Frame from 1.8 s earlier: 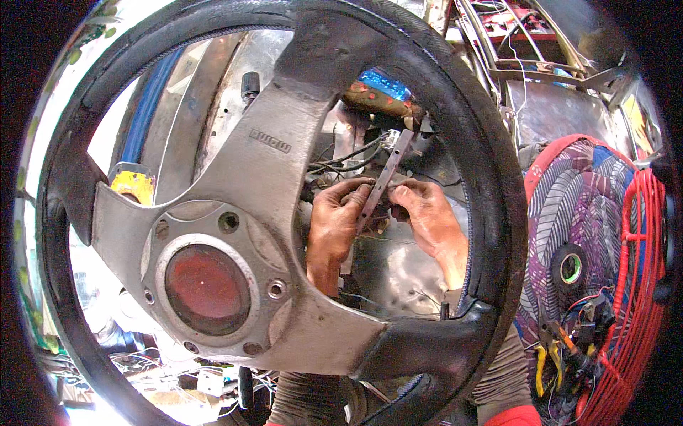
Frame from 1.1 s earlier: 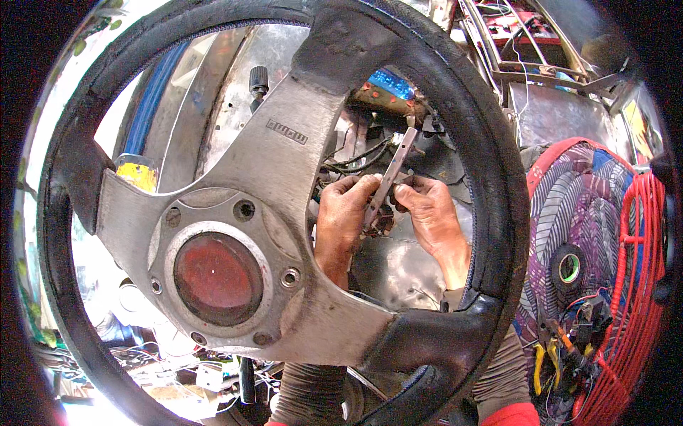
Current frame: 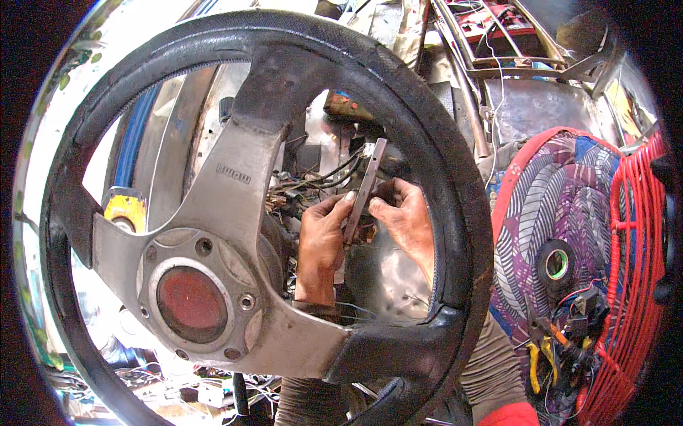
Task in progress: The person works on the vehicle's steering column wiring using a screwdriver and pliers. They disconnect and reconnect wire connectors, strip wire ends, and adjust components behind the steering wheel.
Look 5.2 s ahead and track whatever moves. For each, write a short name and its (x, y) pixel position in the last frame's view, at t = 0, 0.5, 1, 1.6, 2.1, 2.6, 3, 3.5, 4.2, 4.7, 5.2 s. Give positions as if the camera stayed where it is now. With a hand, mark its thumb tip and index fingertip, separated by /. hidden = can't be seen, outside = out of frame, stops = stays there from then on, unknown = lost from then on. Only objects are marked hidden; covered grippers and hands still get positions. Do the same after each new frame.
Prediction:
left hand: (350, 192)/(360, 195) (349, 197)/(358, 198) (347, 189)/(358, 196) (347, 201)/(353, 197) (348, 191)/(358, 201) (346, 192)/(354, 189) (363, 221)/(368, 215) (385, 228)/(390, 223) (403, 198)/(406, 198) (396, 194)/(400, 197) (365, 204)/(370, 209)
right hand: (369, 201)/(369, 195) (373, 207)/(371, 197) (363, 200)/(364, 188) (371, 202)/(369, 199) (369, 203)/(363, 190) (377, 199)/(368, 195) (397, 201)/(398, 191) (395, 209)/(396, 189) (390, 201)/(393, 187) (394, 205)/(396, 192) (376, 218)/(376, 207)

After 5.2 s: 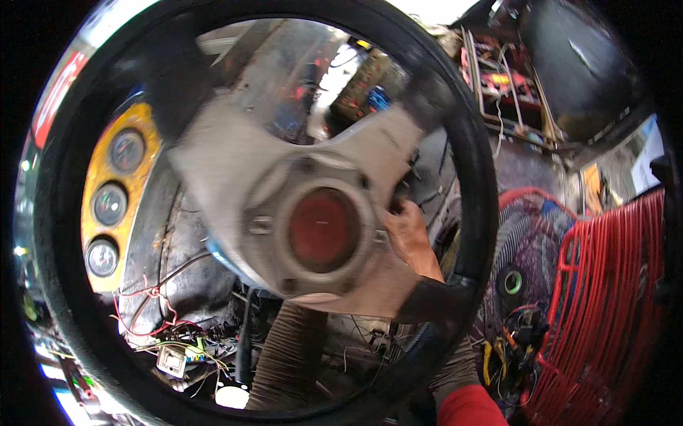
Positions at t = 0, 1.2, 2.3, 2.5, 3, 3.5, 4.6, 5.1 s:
yellow-handled needle-nose pliers: (493, 355) (493, 355) (493, 355) (493, 355) (493, 355) (496, 338) (391, 289) (389, 274)
narrow metal bracket with holes: hidden (374, 181) (346, 197) (347, 191) (377, 178) hidden hidden (360, 213)
left hand: (370, 195)/(368, 202) (363, 177)/(364, 186) (355, 178)/(355, 183) (351, 170)/(354, 176) (365, 197)/(352, 196) (370, 195)/(366, 191) (355, 198)/(357, 192) (357, 203)/(358, 198)
right hand: (373, 211)/(372, 202) (370, 204)/(370, 192) (368, 188)/(353, 184) (362, 190)/(355, 187) (431, 347)/(440, 344) (490, 359)/(506, 345) (385, 310)/(387, 309) (379, 287)/(382, 282)

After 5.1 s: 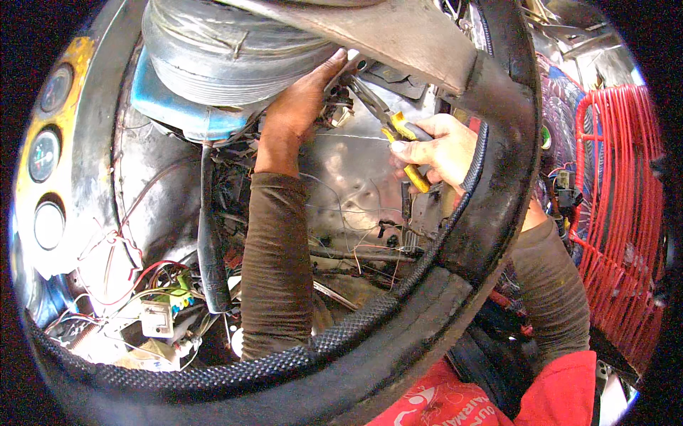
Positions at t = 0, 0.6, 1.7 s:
yellow-handled needle-nose pliers: (397, 130) (402, 130) (412, 139)
right hand: (387, 149)/(388, 146) (393, 144)/(394, 148) (411, 160)/(406, 159)

